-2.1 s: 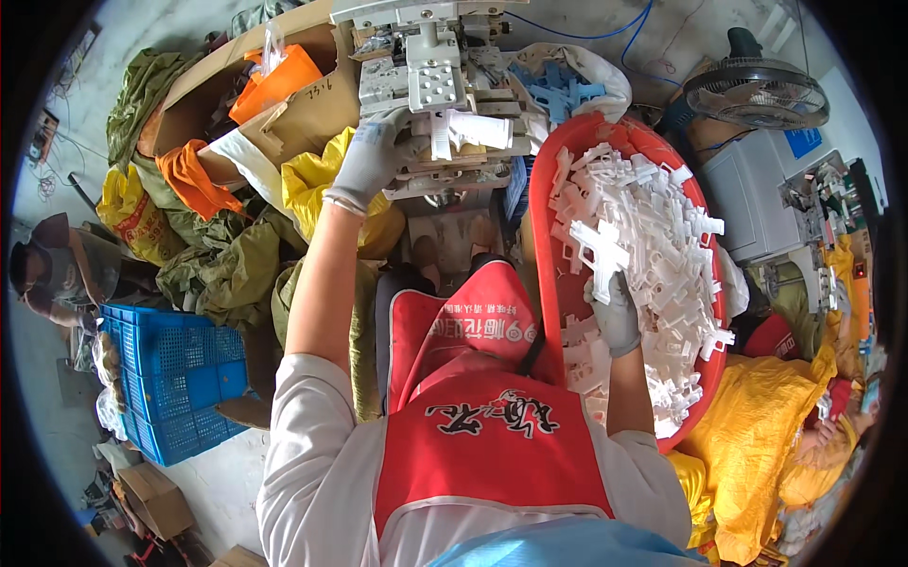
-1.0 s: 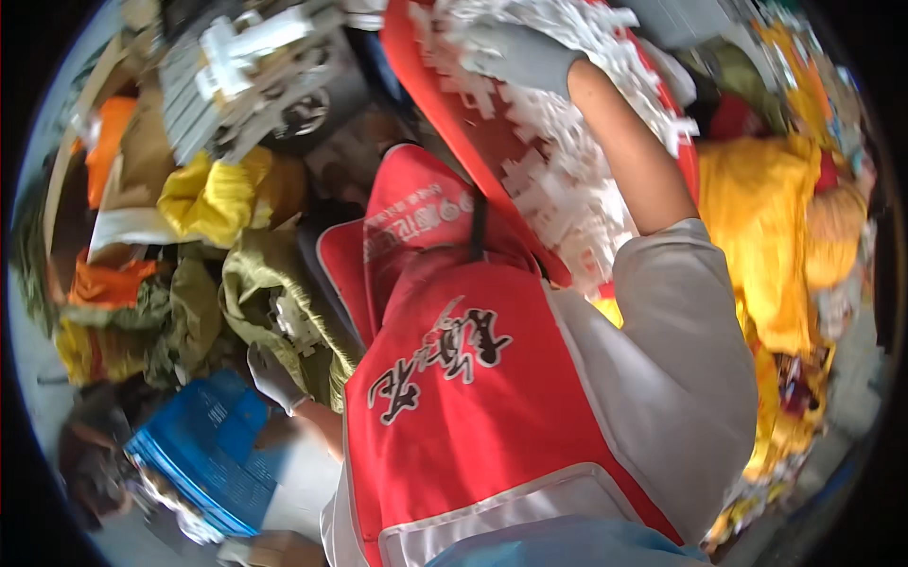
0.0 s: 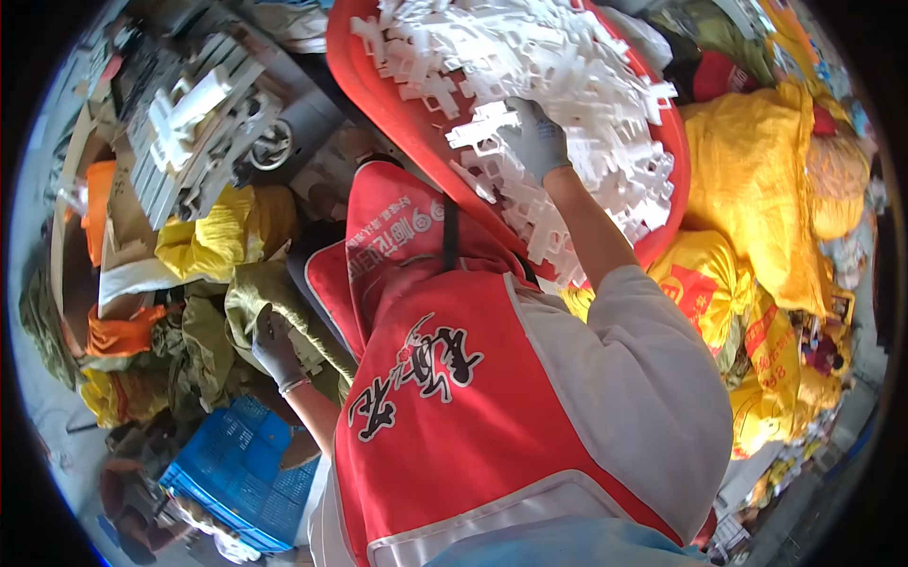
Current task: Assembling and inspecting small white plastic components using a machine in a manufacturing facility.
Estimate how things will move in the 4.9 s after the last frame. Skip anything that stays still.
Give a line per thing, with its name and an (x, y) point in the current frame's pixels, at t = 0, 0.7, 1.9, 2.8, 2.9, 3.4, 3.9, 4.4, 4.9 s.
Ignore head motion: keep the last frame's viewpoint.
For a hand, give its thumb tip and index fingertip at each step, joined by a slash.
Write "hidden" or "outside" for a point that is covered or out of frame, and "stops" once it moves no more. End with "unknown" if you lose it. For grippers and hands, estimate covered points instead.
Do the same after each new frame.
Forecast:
white plastic toy gun shell: (186, 113) (186, 113) (184, 297) hidden hidden hidden hidden hidden hidden
white plastic toy gun shell: (484, 128) (405, 229) (167, 121) (179, 122) (179, 122) (179, 122) (179, 122) (179, 122) (165, 137)
white plastic toy gun shell: hidden hidden hidden (469, 137) (466, 138) (460, 110) (489, 92) (443, 84) (315, 27)
left hand: (273, 316)/(270, 307) (207, 276)/(201, 264) (201, 328)/(190, 326) (273, 341)/(267, 334) (278, 325)/(272, 318) (285, 340)/(281, 333) (242, 279)/(234, 269) (164, 187)/(142, 174) (163, 185)/(147, 174)
right hand: (502, 134)/(509, 99) (437, 237)/(423, 243) (223, 94)/(184, 90) (509, 174)/(503, 158) (484, 162)/(482, 150) (473, 122)/(467, 108) (510, 111)/(506, 95) (480, 103)/(460, 94) (364, 50)/(352, 27)

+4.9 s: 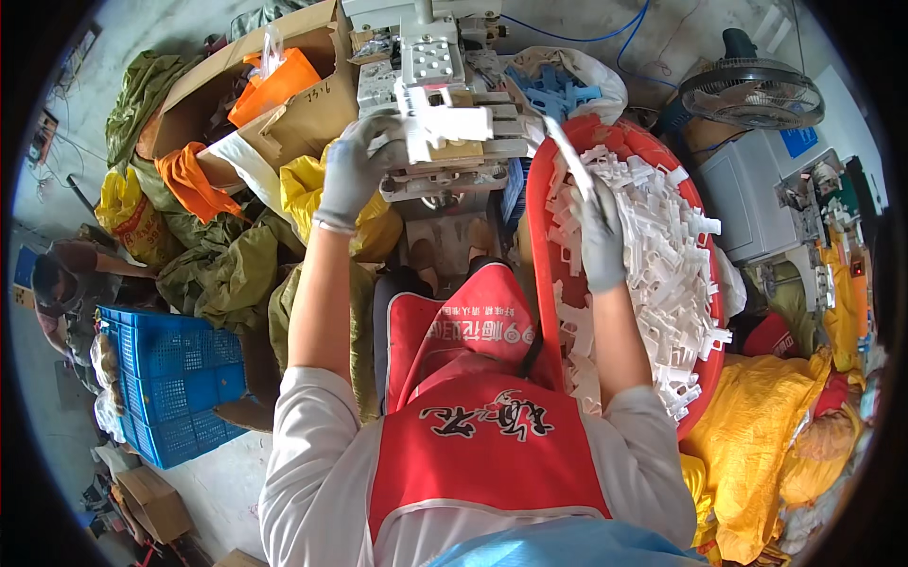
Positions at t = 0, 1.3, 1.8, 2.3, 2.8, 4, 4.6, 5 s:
white plastic toy gun shell: (570, 159) (458, 131) (458, 131) (458, 131) (458, 131) (458, 131) hidden hidden
white plastic toy gun shell: hidden (575, 322) (551, 275) (567, 282) (588, 253) (459, 128) stops
left hand: (393, 148)/(390, 127) (336, 315)/(333, 306) (349, 306)/(348, 296) (371, 184)/(373, 166) (416, 141)/(409, 110) (283, 346)/(275, 338) (347, 335)/(344, 325) (350, 315)/(348, 305)
right hand: (584, 201)/(586, 177) (581, 338)/(593, 325) (554, 305)/(564, 283) (566, 301)/(571, 288) (596, 279)/(587, 265) (578, 247)/(579, 242) (574, 272)/(571, 253) (586, 299)/(588, 272)

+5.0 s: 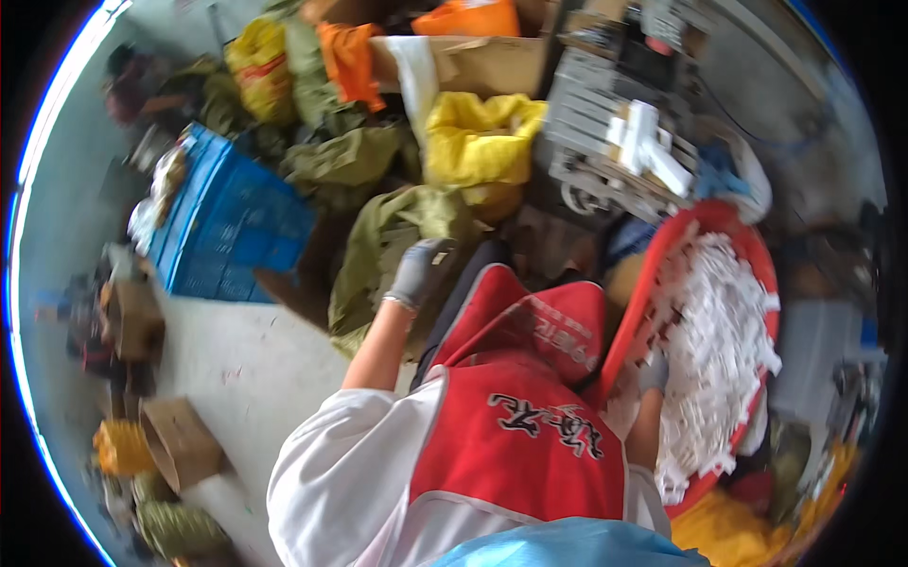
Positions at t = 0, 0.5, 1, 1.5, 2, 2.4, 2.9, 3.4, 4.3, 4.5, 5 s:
white plastic toy gun shell: (648, 147) (648, 147) (648, 147) (648, 147) (638, 141) (540, 116) (427, 196) hidden hidden hidden hidden
white plastic toy gun shell: hidden (666, 328) (662, 326) (694, 301) (710, 172) (669, 151) (655, 156) stops
white plastic toy gun shell: hidden hidden hidden hidden hidden hidden hidden hidden (638, 344) (621, 350) (649, 340)
left hand: (450, 254)/(452, 244) (556, 154)/(561, 135) (614, 153)/(615, 117) (609, 139)/(612, 118) (612, 150)/(614, 124) (511, 151)/(502, 134) (408, 224)/(402, 219) (405, 246)/(404, 237) (489, 208)/(493, 195) (508, 198)/(512, 186) (606, 143)/(615, 117)
right hand: (641, 359)/(657, 336) (662, 349)/(667, 338) (659, 350)/(665, 338) (682, 323)/(690, 306) (713, 217)/(717, 196) (679, 187)/(680, 162) (687, 221)/(703, 195) (641, 447)/(665, 451) (652, 359)/(661, 355) (640, 375)/(647, 368) (646, 361)/(657, 351)

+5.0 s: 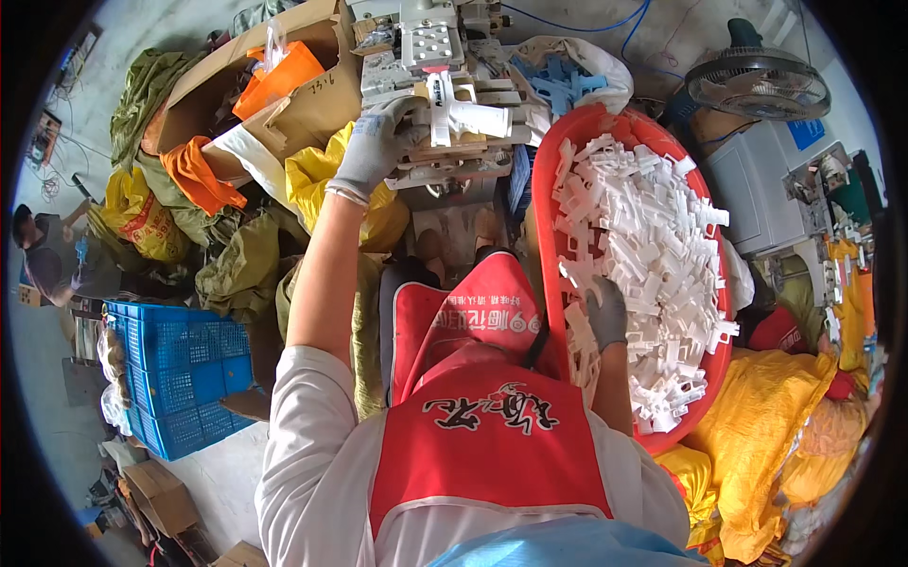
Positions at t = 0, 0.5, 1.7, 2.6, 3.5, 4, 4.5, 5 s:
white plastic toy gun shell: (460, 115) (344, 99) (307, 175) hidden hidden hidden hidden hidden
left hand: (421, 130)/(418, 101) (344, 149)/(355, 133) (322, 188)/(324, 176) (432, 279)/(432, 270) (435, 294)/(434, 286) (433, 309)/(431, 299) (347, 332)/(345, 323) (162, 358)/(151, 363)
right hand: (590, 292)/(596, 277) (577, 294)/(578, 279) (558, 291)/(555, 281) (492, 257)/(494, 250) (491, 234)/(501, 233) (491, 239)/(500, 236) (489, 238)/(497, 234) (530, 269)/(531, 260)

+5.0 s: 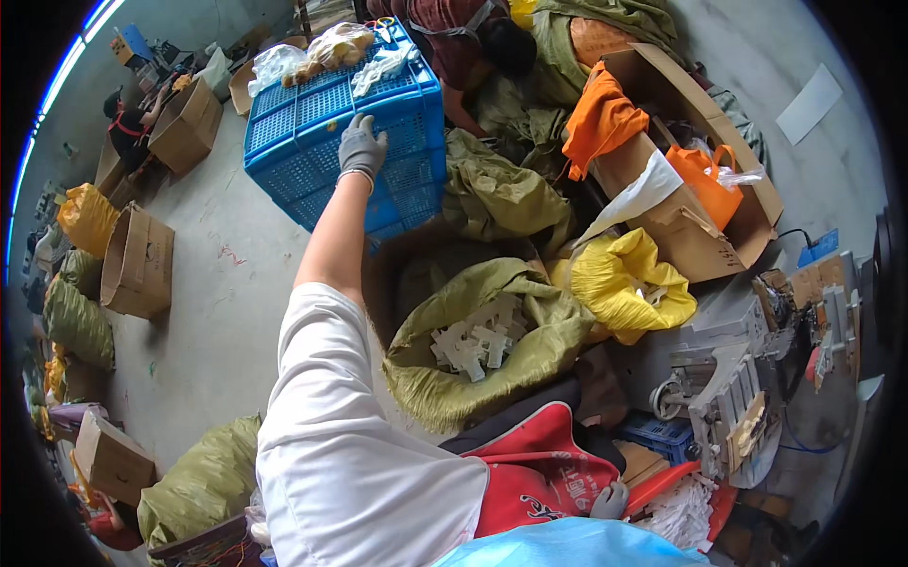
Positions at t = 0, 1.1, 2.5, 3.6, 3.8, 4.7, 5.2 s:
white plastic toy gun shell: (383, 67) (383, 67) (375, 82) (421, 137) (448, 171) hidden hidden
left hand: (383, 134)/(368, 117) (382, 111)/(361, 102) (375, 118)/(372, 105) (379, 163)/(377, 156) (395, 201)/(394, 193) (392, 298)/(390, 293) (486, 342)/(489, 331)
right hand: (608, 490)/(613, 486) (602, 496)/(602, 496) (603, 489)/(602, 491) (595, 511)/(593, 513) (592, 498)/(591, 498) (595, 531)/(594, 530) (616, 556)/(633, 557)

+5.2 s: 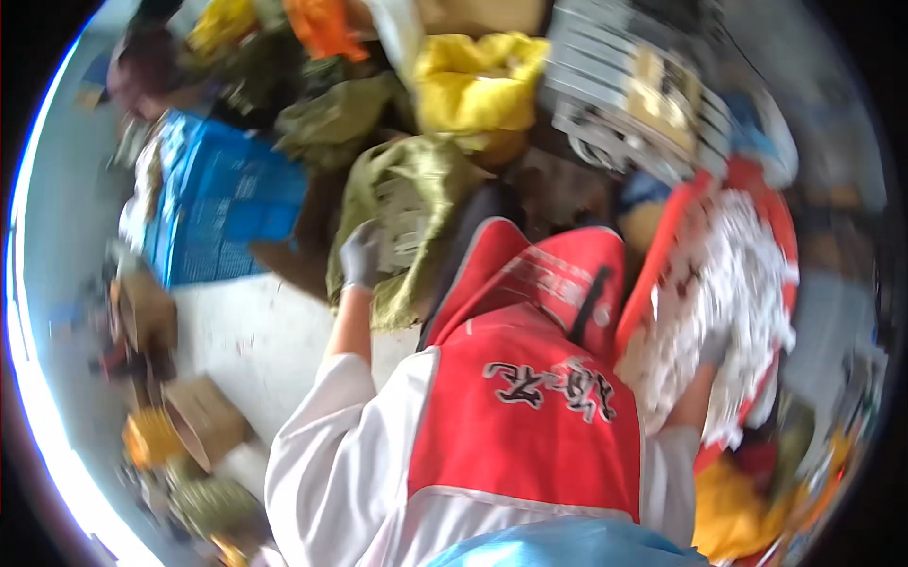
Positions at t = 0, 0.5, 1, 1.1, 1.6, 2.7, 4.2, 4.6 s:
white plastic toy gun shell: hidden hidden (677, 297) (689, 302) (745, 204) (682, 110) stops
left hand: (381, 229)/(380, 219) (438, 228)/(438, 220) (478, 198)/(481, 188) (492, 189)/(495, 179) (496, 242)/(502, 233) (507, 254)/(514, 253) (523, 255)/(525, 253) (532, 262)/(533, 257)
right hand: (709, 332)/(727, 324) (676, 324)/(686, 306) (667, 318)/(680, 305) (674, 321)/(684, 307) (748, 262)/(766, 234) (704, 393)/(715, 398) (698, 293)/(716, 271) (709, 333)/(711, 317)

